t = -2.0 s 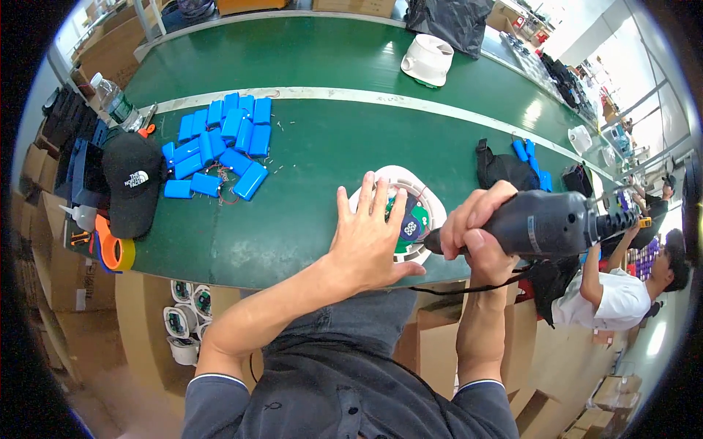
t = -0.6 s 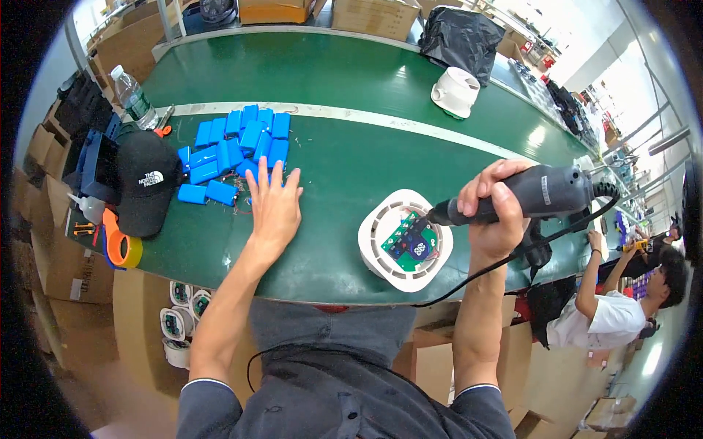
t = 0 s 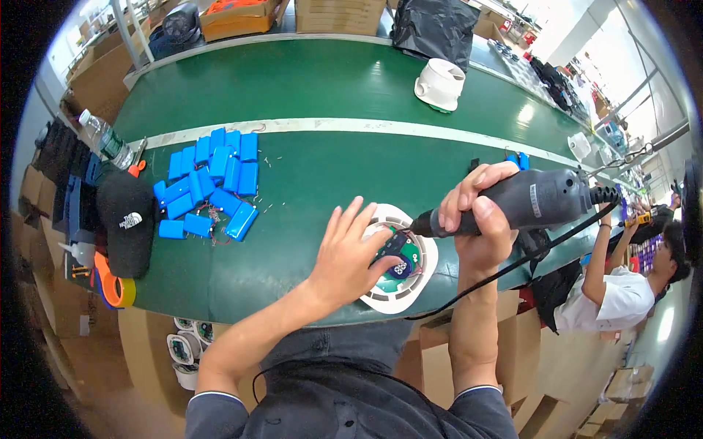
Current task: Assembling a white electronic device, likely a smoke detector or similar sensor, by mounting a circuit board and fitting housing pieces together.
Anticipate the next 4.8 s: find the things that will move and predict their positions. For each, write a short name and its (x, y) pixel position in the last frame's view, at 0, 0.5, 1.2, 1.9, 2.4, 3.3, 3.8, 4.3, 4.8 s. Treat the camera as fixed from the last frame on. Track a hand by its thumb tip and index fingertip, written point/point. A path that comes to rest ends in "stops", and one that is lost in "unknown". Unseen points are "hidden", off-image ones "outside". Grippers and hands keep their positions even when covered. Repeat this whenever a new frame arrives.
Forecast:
dark gray electric screwdriver: (516, 203) (506, 202) (488, 169) (564, 242) (573, 274) (567, 285) (552, 276) (563, 280) (566, 287)
white fan housing with circuit board: (392, 258) (396, 254) (397, 258) (432, 283) (449, 286) (387, 250) (294, 154) (311, 105) (378, 225)
left hand: (395, 265)/(392, 232) (389, 263)/(385, 240) (393, 259)/(388, 227) (385, 228)/(382, 222) (330, 191)/(321, 190) (337, 246)/(342, 239) (251, 148)/(259, 152) (263, 113)/(277, 111) (332, 215)/(337, 223)
right hand: (475, 201)/(486, 177) (448, 201)/(468, 176) (431, 178)/(439, 167) (519, 238)/(531, 217) (543, 270)/(557, 248) (553, 281)/(561, 259) (538, 270)/(546, 249) (548, 272)/(555, 253) (538, 283)/(551, 264)

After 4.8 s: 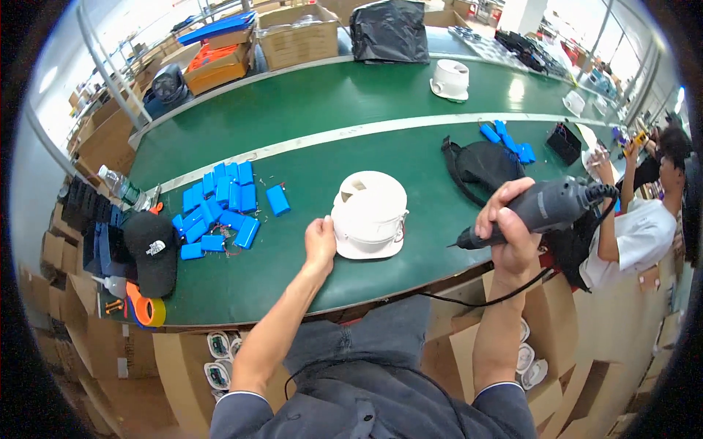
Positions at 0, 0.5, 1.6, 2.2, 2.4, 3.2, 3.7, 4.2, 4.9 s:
dark gray electric screwdriver: (533, 211) (492, 214) (465, 195) (452, 183) (456, 187) (491, 209) (473, 195) (458, 189) (516, 184)
white fan housing with circuit board: (369, 216) (373, 221) (370, 226) (371, 227) (371, 225) (370, 225) (371, 226) (368, 230) (372, 233)
left hand: (327, 217)/(334, 223) (353, 226)/(330, 181) (382, 258)/(380, 196) (381, 257)/(381, 196) (383, 257)/(380, 194) (373, 260)/(358, 187) (372, 257)/(392, 198) (382, 206)/(391, 183) (345, 180)/(356, 159)
right hand: (498, 213)/(508, 193) (445, 225)/(457, 204) (418, 205)/(428, 188) (407, 196)/(417, 191) (412, 196)/(422, 185) (441, 223)/(447, 193) (430, 204)/(433, 179) (424, 200)/(426, 176) (502, 177)/(505, 151)

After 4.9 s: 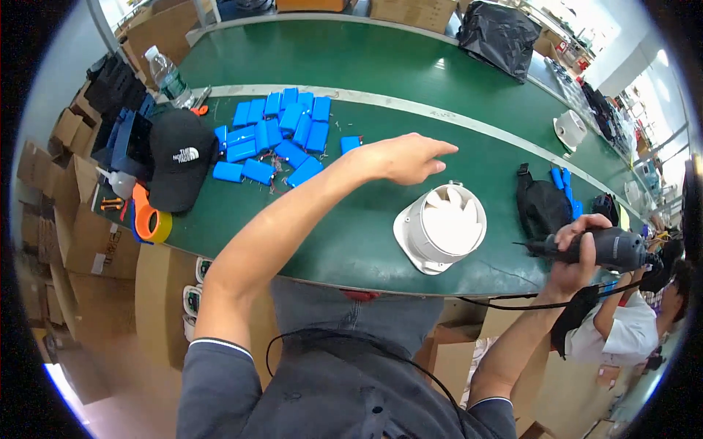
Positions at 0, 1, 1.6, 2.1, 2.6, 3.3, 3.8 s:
dark gray electric screwdriver: (591, 248) (588, 259) (581, 247) (580, 244) (569, 242) (550, 208) (546, 205)
white fan housing with circuit board: (440, 228) (456, 217) (430, 188) (425, 203) (425, 225) (432, 226) (433, 226)
left hand: (439, 165)/(453, 149) (432, 235)/(431, 226) (406, 228)/(407, 224) (395, 250)/(402, 246) (416, 262)/(419, 253) (447, 249)/(469, 198) (445, 248)/(470, 197)
right hand: (585, 237)/(593, 215) (574, 242)/(582, 233) (564, 232)/(573, 222) (562, 230)/(572, 219) (544, 233)/(552, 216) (523, 204)/(528, 187) (517, 202)/(522, 186)

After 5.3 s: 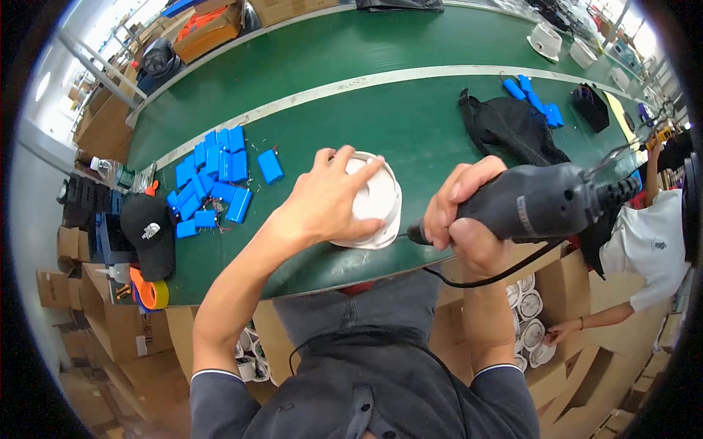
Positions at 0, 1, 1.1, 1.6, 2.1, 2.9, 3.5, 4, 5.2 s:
dark gray electric screwdriver: (516, 205) (471, 176) (472, 179) (466, 171) (470, 160) (515, 194) (531, 220) (484, 166) (481, 171)
white fan housing with circuit board: (364, 202) (363, 199) (363, 199) (365, 199) (365, 199) (361, 191) (361, 187) (359, 189) (359, 194)
left hand: (375, 224)/(378, 160) (390, 213)/(369, 156) (390, 214)/(368, 156) (383, 213)/(370, 154) (386, 216)/(371, 154) (382, 222)/(355, 159) (370, 238)/(356, 231) (322, 201)/(307, 148) (374, 224)/(390, 156)
right hand: (441, 224)/(461, 186) (405, 198)/(413, 176) (412, 200)/(420, 179) (401, 202)/(409, 181) (407, 180)/(422, 166) (455, 202)/(470, 165) (498, 232)/(502, 180) (434, 171)/(442, 149) (413, 181)/(429, 165)

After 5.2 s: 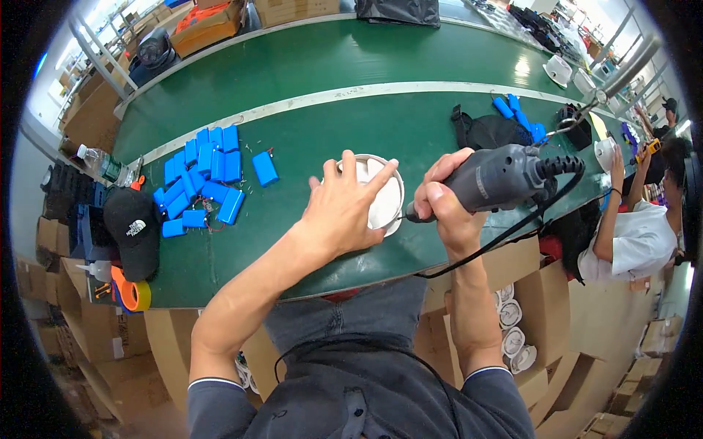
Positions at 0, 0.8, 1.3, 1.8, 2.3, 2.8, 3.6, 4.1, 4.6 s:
dark gray electric screwdriver: (483, 182) (536, 199) (566, 224) (530, 239) (469, 230) (470, 201) (466, 190) (463, 195) (464, 196)
white fan housing with circuit board: (366, 199) (362, 198) (359, 195) (354, 210) (338, 206) (352, 201) stops
left hand: (373, 229)/(393, 164) (373, 223)/(374, 155) (392, 204)/(392, 196) (320, 135)/(302, 114) (357, 229)/(353, 149) (355, 229)/(396, 171) (357, 224)/(394, 171) (356, 229)/(394, 170) (354, 231)/(389, 170)
right hand: (421, 188)/(436, 174) (464, 198)/(488, 164) (504, 215)/(522, 185) (468, 238)/(485, 200) (419, 231)/(437, 199) (414, 202)/(433, 179) (410, 193)/(426, 176) (404, 196)/(422, 185) (400, 203)/(414, 188)

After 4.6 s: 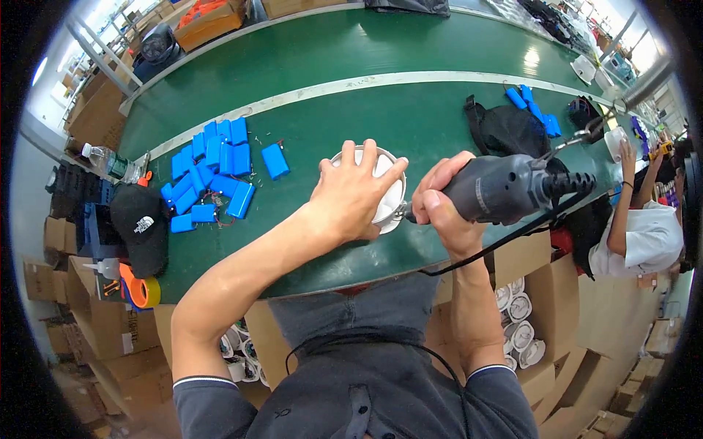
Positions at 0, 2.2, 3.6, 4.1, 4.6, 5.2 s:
dark gray electric screwdriver: (485, 191) (558, 128) stops
white fan housing with circuit board: (367, 191) (341, 179) (252, 67) (306, 54) (323, 49) (323, 49)
white plastic ring: hidden (312, 146) (241, 89) (289, 38) (340, 11) (340, 11)
left hand: (368, 224)/(403, 162) (321, 149)/(308, 119) (199, 92)/(236, 79) (297, 67)/(287, 52) (261, 143)/(260, 122) (281, 202)/(273, 176)
right hand: (417, 196)/(431, 181) (473, 276)/(461, 268) (288, 42)/(293, 38) (338, 56)/(336, 55) (372, 215)/(386, 185) (295, 214)/(301, 175)

